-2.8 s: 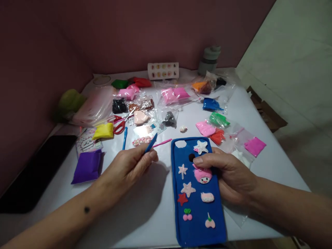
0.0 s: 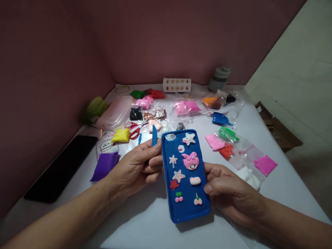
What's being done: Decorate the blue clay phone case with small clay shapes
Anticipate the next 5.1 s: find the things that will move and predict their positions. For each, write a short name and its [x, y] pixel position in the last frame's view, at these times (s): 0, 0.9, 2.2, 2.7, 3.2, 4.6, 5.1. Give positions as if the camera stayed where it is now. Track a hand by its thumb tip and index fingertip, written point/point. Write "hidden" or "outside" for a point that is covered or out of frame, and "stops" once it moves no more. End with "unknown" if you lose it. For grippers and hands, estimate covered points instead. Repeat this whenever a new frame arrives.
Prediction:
blue decorated clay phone case: [185, 174] [189, 181] [187, 185] [180, 190] [178, 199] [197, 169] [217, 170]
blue plastic clay knife: [154, 145] [159, 147] [160, 148] [158, 146] [159, 148] [168, 155] [167, 159]
left hand: [165, 145]/[154, 156] [169, 148]/[160, 158] [169, 150]/[159, 159] [167, 147]/[155, 156] [169, 152]/[156, 158] [177, 165]/[173, 168] [176, 161]/[172, 173]
right hand: [204, 195]/[180, 173] [199, 187]/[179, 166] [208, 182]/[182, 160] [204, 185]/[183, 166] [203, 191]/[185, 171] [220, 163]/[214, 150] [237, 162]/[226, 143]

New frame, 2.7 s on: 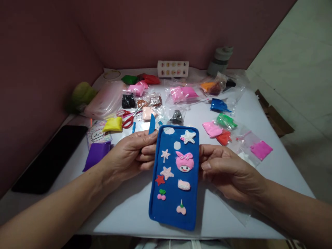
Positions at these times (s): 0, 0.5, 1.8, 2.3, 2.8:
blue decorated clay phone case: [175, 176] [173, 185] [193, 154] [213, 155] [202, 154]
blue plastic clay knife: [151, 133] [152, 135] [162, 142] [161, 146] [162, 145]
left hand: [162, 134]/[149, 144] [163, 139]/[150, 145] [171, 152]/[168, 155] [171, 148]/[167, 161] [170, 146]/[169, 160]
right hand: [200, 171]/[179, 153] [198, 177]/[180, 158] [218, 147]/[212, 135] [237, 145]/[224, 126] [226, 142]/[218, 124]

